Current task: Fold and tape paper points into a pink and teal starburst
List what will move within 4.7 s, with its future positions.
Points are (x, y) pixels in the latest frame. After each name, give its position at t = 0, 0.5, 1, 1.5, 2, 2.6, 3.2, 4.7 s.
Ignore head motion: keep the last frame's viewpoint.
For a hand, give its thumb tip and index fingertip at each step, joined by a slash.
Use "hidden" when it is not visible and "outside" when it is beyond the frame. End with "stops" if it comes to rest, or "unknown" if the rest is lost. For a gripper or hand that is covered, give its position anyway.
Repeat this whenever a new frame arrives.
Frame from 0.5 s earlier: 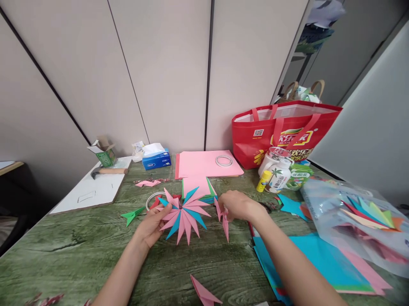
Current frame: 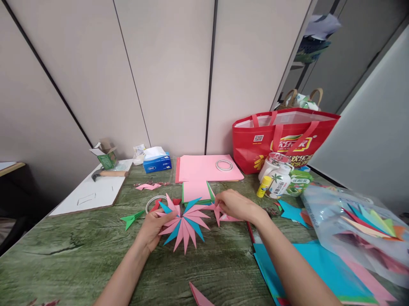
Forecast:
pink and teal paper starburst: (183, 221) (189, 232) (190, 232) (190, 231) (189, 231) (190, 232) (189, 234) (191, 236)
folded pink paper point: (221, 207) (205, 195) (189, 208) (186, 212) (186, 212) (187, 212) (186, 214) (187, 217)
left hand: (177, 213)/(173, 216) (186, 220)/(175, 225) (187, 221)/(177, 225) (187, 222)/(180, 224) (185, 219)/(177, 223) (187, 222)/(178, 226) (187, 223)/(171, 228) (191, 228)/(185, 228)
right hand: (224, 205)/(217, 208) (200, 198)/(200, 195) (191, 211)/(191, 212) (190, 216)/(188, 218) (190, 215)/(188, 218) (187, 223)/(190, 218) (184, 224)/(190, 222) (188, 231)/(193, 226)

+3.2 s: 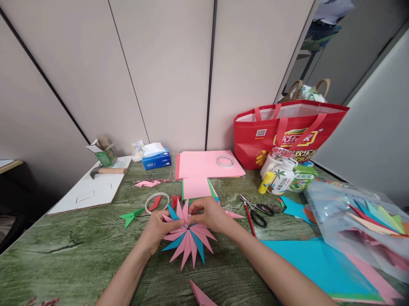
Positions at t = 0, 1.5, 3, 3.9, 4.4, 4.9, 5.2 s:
left hand: (187, 221)/(170, 227) (191, 226)/(185, 226) (187, 222)/(186, 224) (185, 223)/(183, 226) (184, 222)/(182, 224) (188, 227)/(186, 226) (188, 227)/(186, 228)
right hand: (184, 223)/(190, 220) (188, 230)/(193, 224) (190, 217)/(191, 220) (191, 219)/(193, 222) (190, 220)/(192, 222) (194, 223)/(192, 224) (193, 217)/(196, 220)

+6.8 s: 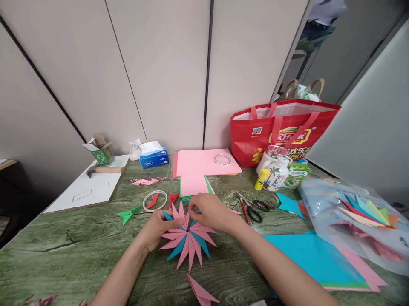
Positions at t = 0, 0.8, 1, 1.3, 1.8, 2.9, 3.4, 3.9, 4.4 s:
pink and teal paper starburst: (189, 235) (190, 236) (189, 236) (189, 238) (182, 228) (188, 231) stops
folded pink paper point: (235, 212) (235, 212) (235, 212) (235, 212) (223, 206) (186, 205) (183, 209) (181, 210) (179, 210)
white tape backing strip: (190, 213) (194, 198) (208, 188) (215, 238) hidden hidden hidden hidden hidden
left hand: (186, 222)/(182, 227) (188, 226)/(184, 229) (187, 225)/(184, 227) (185, 225)/(184, 227) (178, 214)/(179, 214) (183, 220)/(181, 222) stops
right hand: (192, 212)/(193, 214) (199, 196)/(200, 200) (212, 183)/(209, 180) (219, 200)/(216, 202) (222, 204)/(215, 204) (186, 210)/(192, 210) (186, 224)/(186, 215) (188, 221)/(187, 221) (185, 219)/(188, 218)

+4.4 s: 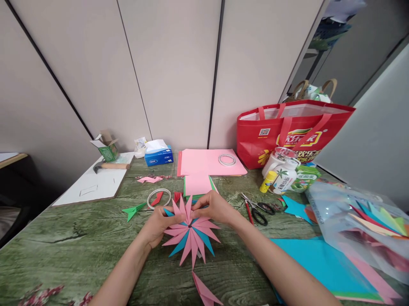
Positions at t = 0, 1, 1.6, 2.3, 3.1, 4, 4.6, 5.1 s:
right hand: (190, 218)/(192, 216) (191, 217)/(193, 218) (193, 222)/(193, 216) (192, 210)/(198, 210) (192, 218)/(196, 210) (191, 217)/(189, 210) (193, 224)/(187, 209) (190, 221)/(191, 215)

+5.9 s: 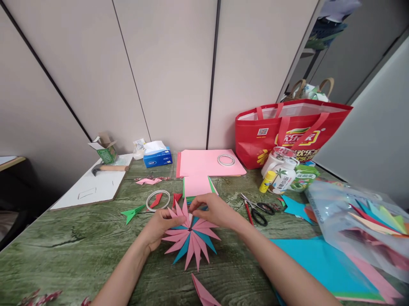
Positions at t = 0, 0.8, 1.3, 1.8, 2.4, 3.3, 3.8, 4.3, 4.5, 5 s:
folded pink paper point: hidden hidden hidden (219, 205) (219, 205) (219, 205) (219, 205) (219, 205) (219, 210) (209, 188)
white tape backing strip: hidden hidden hidden hidden hidden (192, 213) (199, 206) hidden hidden hidden
left hand: (187, 219)/(184, 224) (186, 218)/(183, 223) (187, 217)/(184, 222) (185, 216)/(181, 222) (186, 216)/(181, 222) (187, 220)/(180, 225) (188, 223)/(184, 227) (182, 215)/(178, 219) stops
right hand: (193, 215)/(190, 214) (189, 216)/(188, 216) (190, 215)/(189, 213) (189, 212)/(191, 215) (189, 214)/(190, 215) (196, 210)/(196, 213) (204, 201)/(206, 206) (234, 199)/(233, 194) (219, 207)/(213, 208) (208, 185)/(204, 183)

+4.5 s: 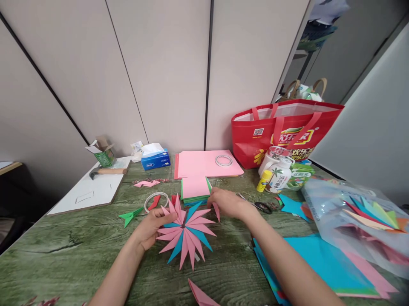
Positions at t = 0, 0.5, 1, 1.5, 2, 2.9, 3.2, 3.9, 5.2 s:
folded pink paper point: (217, 210) (206, 189) (195, 201) (190, 199) (188, 206) (186, 211) stops
right hand: (216, 207)/(210, 208) (205, 186)/(201, 184) (191, 194)/(185, 197) (186, 200)/(187, 203) (193, 208)/(190, 208) (188, 213)/(193, 211) (188, 214)/(194, 210) (186, 218)/(189, 215) (185, 219)/(189, 218)

